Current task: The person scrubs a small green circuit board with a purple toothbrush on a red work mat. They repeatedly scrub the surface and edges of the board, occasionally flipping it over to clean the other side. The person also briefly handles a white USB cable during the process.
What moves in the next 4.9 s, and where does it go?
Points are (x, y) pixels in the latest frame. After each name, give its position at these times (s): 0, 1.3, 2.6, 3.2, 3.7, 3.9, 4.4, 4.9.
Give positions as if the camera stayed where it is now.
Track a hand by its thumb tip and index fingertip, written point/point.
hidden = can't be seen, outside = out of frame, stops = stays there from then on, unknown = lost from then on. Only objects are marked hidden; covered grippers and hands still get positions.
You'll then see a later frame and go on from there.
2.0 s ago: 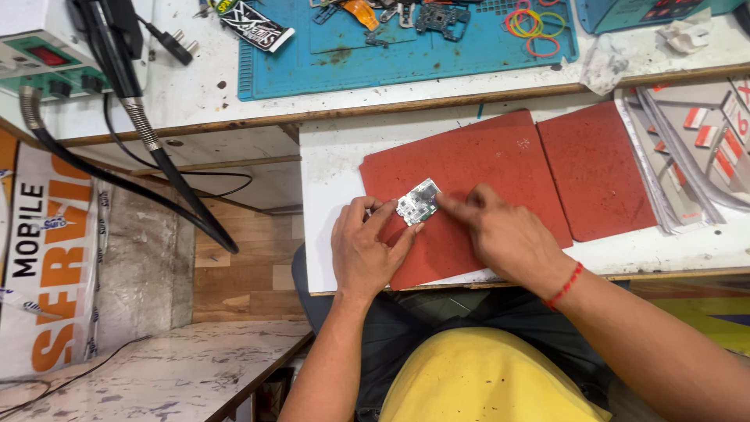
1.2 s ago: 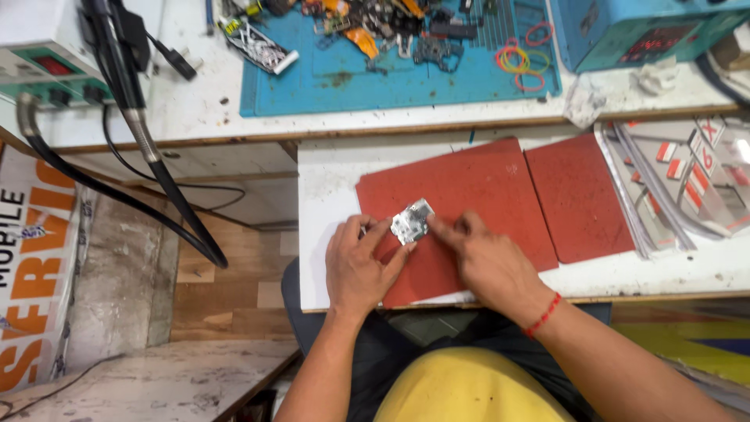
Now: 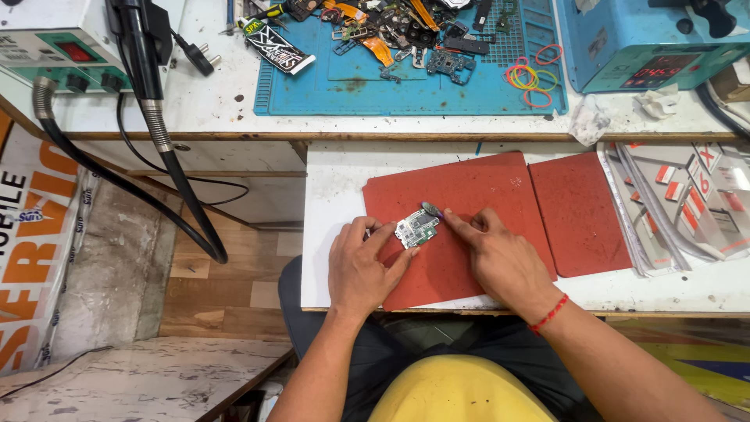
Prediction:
purple toothbrush: (439, 215) (431, 228) (438, 231) (420, 237) (419, 235) (424, 239) (423, 223) (420, 219)
right hand: (479, 248)/(445, 215) (465, 253)/(434, 221) (472, 258)/(439, 216) (467, 262)/(429, 227) (468, 260)/(431, 223) (471, 265)/(432, 227) (462, 264)/(431, 218) (470, 263)/(429, 224)

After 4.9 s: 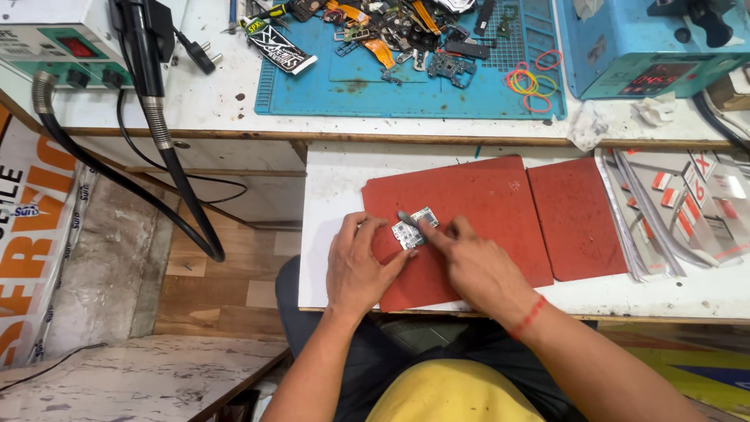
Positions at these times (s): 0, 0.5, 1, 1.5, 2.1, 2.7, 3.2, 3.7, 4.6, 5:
purple toothbrush: (416, 224) (421, 226) (404, 231) (426, 227) (427, 225) (417, 237) (412, 236) (413, 237) (416, 247) (422, 235)
right hand: (465, 268)/(425, 229) (457, 264)/(424, 227) (448, 275)/(413, 236) (456, 266)/(426, 232) (462, 260)/(436, 219) (456, 264)/(426, 224) (452, 263)/(424, 226) (453, 270)/(417, 233) (454, 274)/(423, 239) (460, 269)/(427, 228)

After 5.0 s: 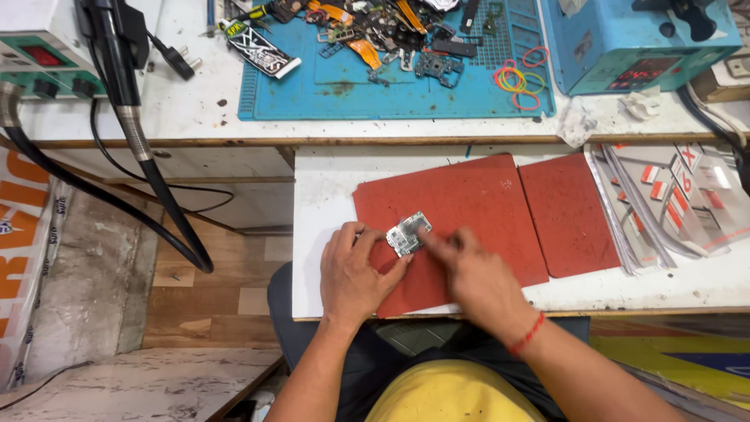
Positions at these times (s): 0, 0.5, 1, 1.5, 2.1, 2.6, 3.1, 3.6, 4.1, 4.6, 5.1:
purple toothbrush: (420, 234) (425, 223) (430, 216) (424, 222) (427, 231) (428, 218) (431, 228) (426, 221) (421, 219) (420, 233) (404, 234)
right hand: (459, 268)/(424, 227) (463, 263)/(431, 224) (466, 261)/(436, 220) (461, 268)/(429, 224) (468, 265)/(436, 220) (470, 250)/(432, 214) (464, 271)/(434, 233) (459, 263)/(427, 227) (466, 246)/(426, 229) (458, 244)/(417, 234) (455, 233)/(412, 226)

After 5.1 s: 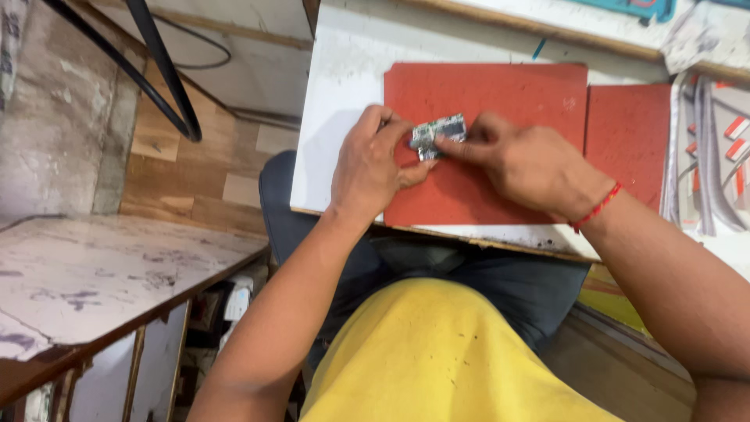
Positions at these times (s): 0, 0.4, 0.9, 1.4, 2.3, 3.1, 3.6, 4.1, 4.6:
purple toothbrush: (431, 142) (447, 130) (428, 153) (451, 139) (449, 129) (458, 138) (442, 137) (462, 140) (474, 127)
right hand: (489, 151)/(443, 134) (491, 148)/(445, 134) (486, 157)/(439, 138) (487, 182)/(461, 137) (481, 178)/(456, 136) (489, 176)/(463, 134) (481, 186)/(451, 141) (493, 183)/(466, 134) (496, 178)/(476, 133)

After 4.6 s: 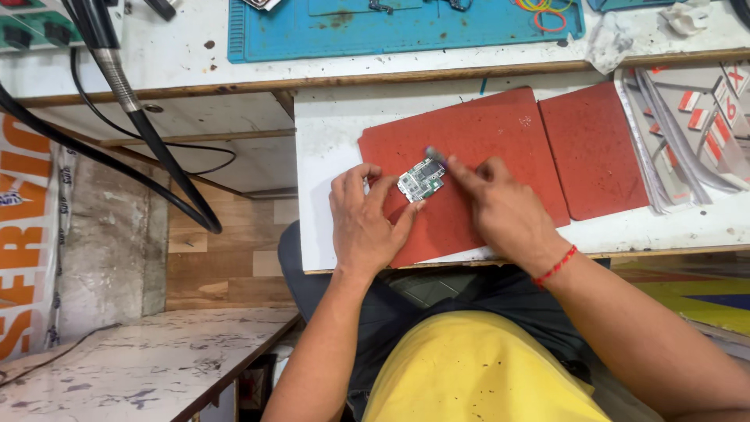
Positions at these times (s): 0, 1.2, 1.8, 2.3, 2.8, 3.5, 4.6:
purple toothbrush: (444, 162) (439, 165) (409, 194) (419, 191) (428, 189) (399, 239) (405, 216)
left hand: (418, 206)/(395, 180) (413, 203)/(393, 176) (412, 204)/(389, 173) (413, 201)/(387, 170) (415, 201)/(390, 172) (401, 234)/(423, 237) (390, 257)/(393, 220)
right hand: (477, 203)/(447, 166) (470, 200)/(444, 164) (459, 200)/(419, 178) (472, 198)/(428, 177) (476, 203)/(437, 174) (440, 261)/(435, 212) (442, 191)/(429, 154)

